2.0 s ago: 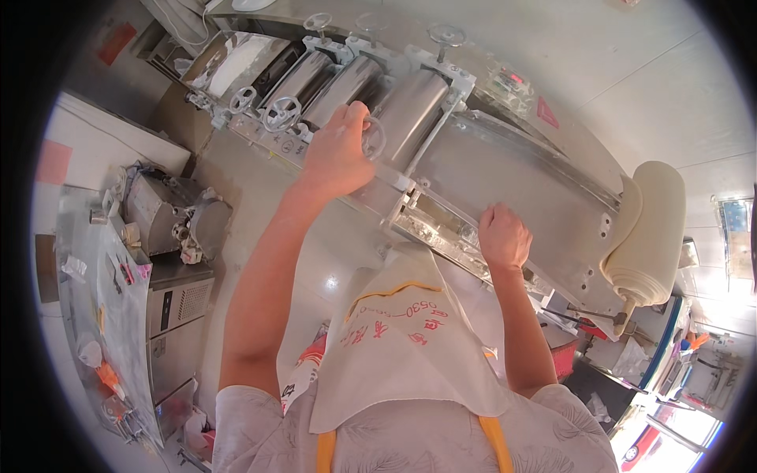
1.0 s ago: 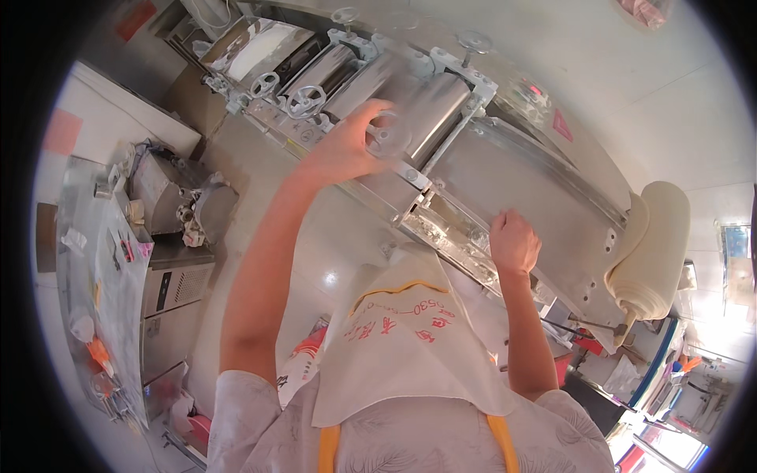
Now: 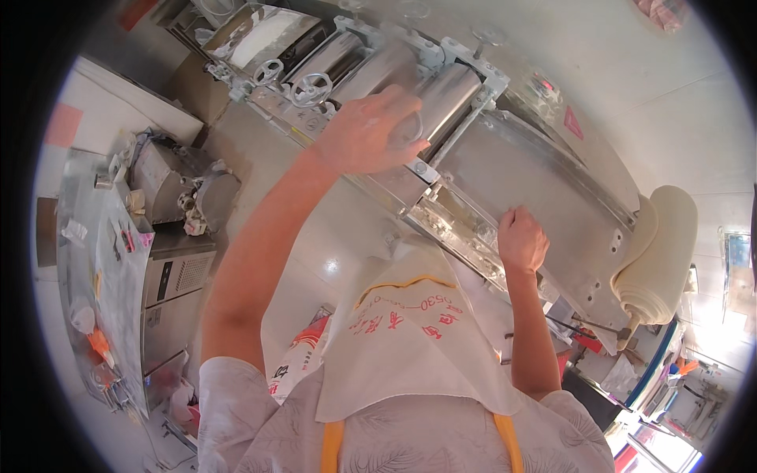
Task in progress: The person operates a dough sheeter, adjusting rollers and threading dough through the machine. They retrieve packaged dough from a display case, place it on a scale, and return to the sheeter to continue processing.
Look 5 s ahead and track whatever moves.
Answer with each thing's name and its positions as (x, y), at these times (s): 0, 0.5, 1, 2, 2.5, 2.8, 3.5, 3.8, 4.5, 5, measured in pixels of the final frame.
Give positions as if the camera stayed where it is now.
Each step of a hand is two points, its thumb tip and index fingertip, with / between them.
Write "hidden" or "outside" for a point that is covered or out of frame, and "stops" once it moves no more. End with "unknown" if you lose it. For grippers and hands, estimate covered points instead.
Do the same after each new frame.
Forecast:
chrome handwheel: (400, 127) (399, 131) (396, 126) (394, 135) (392, 137) (388, 137) (388, 149) (388, 151) (387, 142) (383, 149)
left hand: (420, 145)/(417, 108) (412, 136)/(406, 112) (410, 136)/(402, 114) (414, 146)/(408, 125) (412, 150)/(407, 134) (417, 156)/(413, 121) (368, 134)/(366, 148) (370, 146)/(368, 165) (374, 117)/(362, 151) (373, 129)/(359, 146)
right hand: (512, 212)/(515, 223) (512, 213)/(515, 225) (511, 212)/(514, 224) (511, 215)/(512, 225) (511, 219)/(512, 228) (507, 218)/(511, 231) (464, 146)/(460, 154) (409, 135)/(407, 143) (411, 140)/(406, 150) (403, 150)/(405, 159)

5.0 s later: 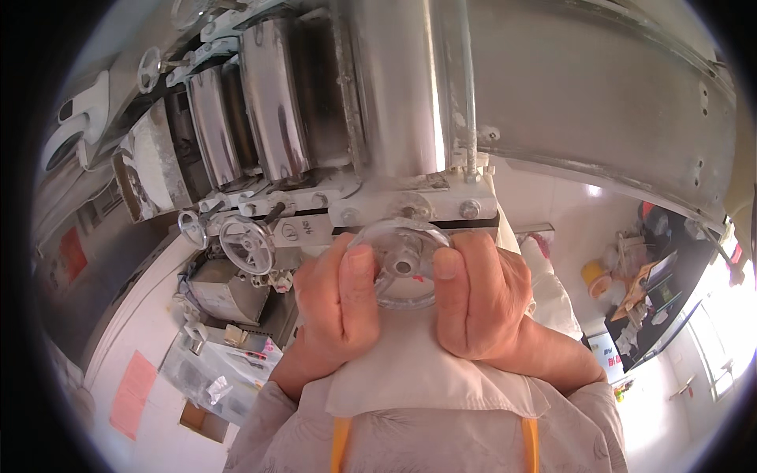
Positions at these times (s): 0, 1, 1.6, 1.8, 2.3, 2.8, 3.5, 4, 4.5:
pink plastic set square: hidden hidden hidden hidden hidden hidden outside outside (367, 151)
left hand: (363, 250)/(367, 263) (335, 247)/(347, 243) (332, 237)/(350, 265) (335, 241)/(347, 267) (337, 249)/(329, 223) (371, 259)/(367, 239) (372, 245)/(373, 256) (415, 273)/(362, 243) (469, 264)/(334, 236)
right hand: (431, 251)/(444, 260) (428, 258)/(439, 267) (428, 260)/(438, 257) (426, 257)/(438, 263) (431, 255)/(438, 275) (436, 261)/(448, 268) outside outside (395, 117)/(369, 130)

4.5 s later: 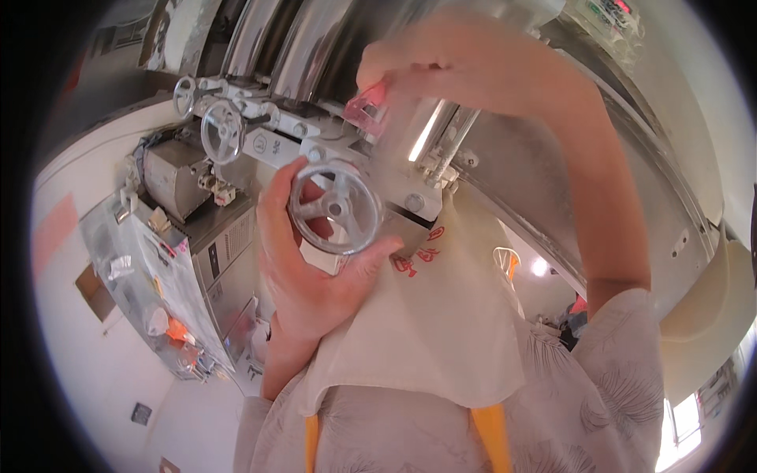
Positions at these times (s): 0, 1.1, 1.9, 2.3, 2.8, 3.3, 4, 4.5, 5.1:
chrome handwheel: (335, 208) (326, 211) (325, 217) (325, 218) (325, 217) (325, 219) (325, 222) (323, 224) (332, 234)
pink plastic set square: (368, 110) (351, 153) (350, 160) (350, 161) (351, 163) (352, 165) (352, 167) (353, 168) (356, 182)
left hand: (394, 248)/(301, 162) (391, 236)/(276, 170) (397, 247)/(268, 180) (396, 246)/(269, 181) (399, 250)/(270, 181) (404, 253)/(268, 182) (403, 255)/(269, 185) (403, 254)/(265, 187) (417, 268)/(285, 178)
right hand: (406, 98)/(380, 97) (373, 121)/(372, 113) (386, 124)/(387, 114) (381, 126)/(384, 118) (397, 126)/(396, 114) (393, 127)/(394, 115) (393, 125)/(389, 122) (400, 132)/(404, 118) (392, 144)/(379, 142)

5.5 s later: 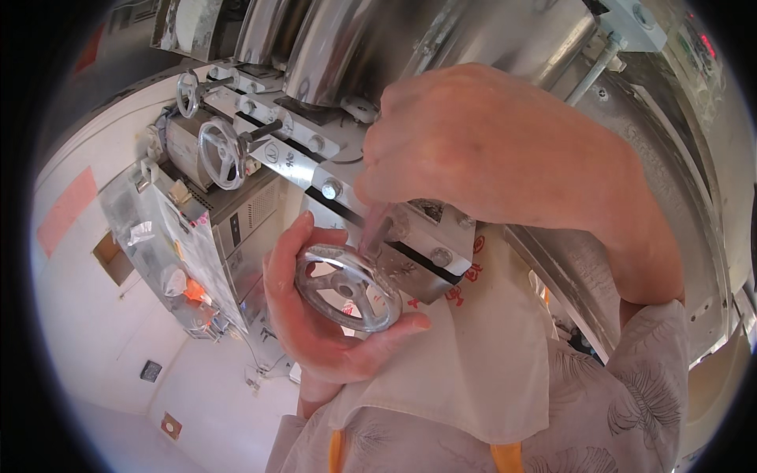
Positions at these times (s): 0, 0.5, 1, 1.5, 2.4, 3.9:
pink plastic set square: (376, 228) (378, 227) (382, 226) (382, 227) (370, 235) (352, 161)
left hand: (435, 326)/(299, 217) (437, 342)/(297, 218) (437, 337)/(296, 219) (438, 338)/(301, 220) (431, 326)/(285, 222) (410, 314)/(299, 205)
right hand: (418, 192)/(409, 192) (420, 201)/(405, 199) (430, 192)/(413, 182) (431, 198)/(414, 191) (423, 198)/(430, 191) (449, 146)/(412, 130)

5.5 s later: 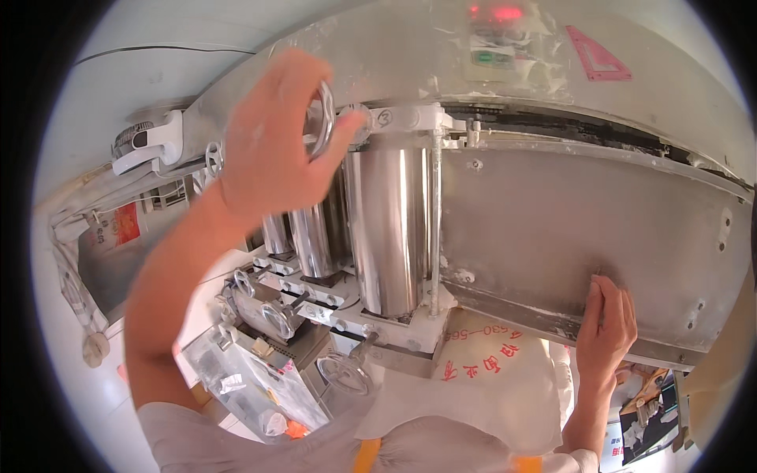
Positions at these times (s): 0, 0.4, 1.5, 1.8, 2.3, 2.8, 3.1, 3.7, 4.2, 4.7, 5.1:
chrome handwheel: (317, 119) (321, 109) (320, 125) (309, 122) (311, 128) (321, 139) (319, 139) (360, 125) (381, 119) (278, 99) (278, 81)
pink plastic set square: (596, 59) (596, 59) (596, 59) (596, 59) (596, 59) (601, 68) (597, 82) (575, 31) (571, 22) (555, 7) (586, 38)
left hand: (351, 117)/(328, 70) (368, 114)/(331, 73) (366, 115)/(334, 96) (371, 123)/(328, 68) (363, 129)/(310, 80) (389, 139)/(296, 95) (380, 144)/(296, 91) (336, 106)/(280, 103) (332, 89)/(279, 87) (317, 91)/(268, 86) (310, 82)/(266, 63)
right hand: (600, 288)/(599, 282) (584, 298)/(584, 290) (597, 314)/(597, 307) (598, 310)/(598, 303) (626, 214)/(629, 199) (608, 95)/(620, 65) (605, 93)/(613, 83) (546, 48)/(554, 47) (535, 34)/(541, 30) (516, 20)/outside (519, 19)/(524, 3)

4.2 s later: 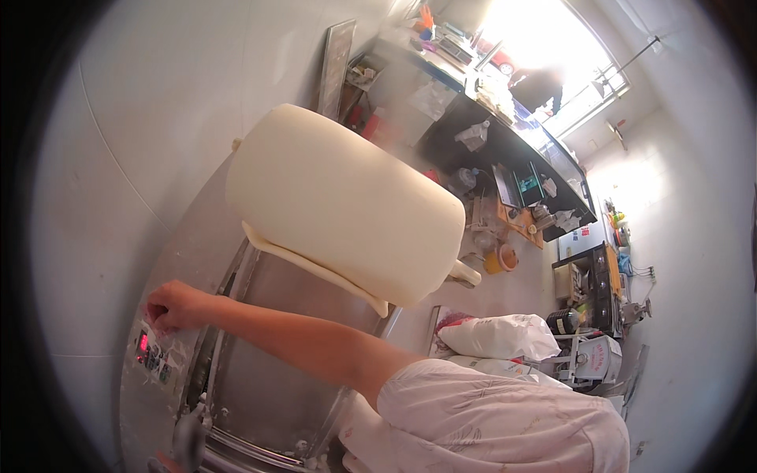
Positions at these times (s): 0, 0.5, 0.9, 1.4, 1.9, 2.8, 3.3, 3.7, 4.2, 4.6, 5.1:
chrome handwheel: (189, 440) outside (150, 466) (132, 429) hidden hidden hidden hidden hidden hidden hidden
pink plastic set square: (155, 313) (146, 317) (160, 325) (183, 336) (183, 336) hidden hidden hidden hidden hidden hidden
left hand: (163, 450)/(153, 469) (162, 456)/(151, 472) (156, 454)/(136, 462) (143, 429)/(120, 419) (423, 390)/(416, 400) (466, 161)/(460, 166) (450, 177)/(447, 178) (457, 99)/(454, 100) (452, 80)/(451, 79) (451, 80)/(449, 79) (487, 97)/(488, 94)
right hand: (162, 329)/(161, 321) (153, 331)/(142, 315) (154, 322)/(146, 312) (359, 454)/(346, 456) (460, 333)/(457, 333) (527, 244)/(528, 244) (526, 165)/(525, 173) (503, 136)/(503, 143) (498, 111)/(499, 114) (486, 107)/(484, 103) (494, 104)/(491, 101)

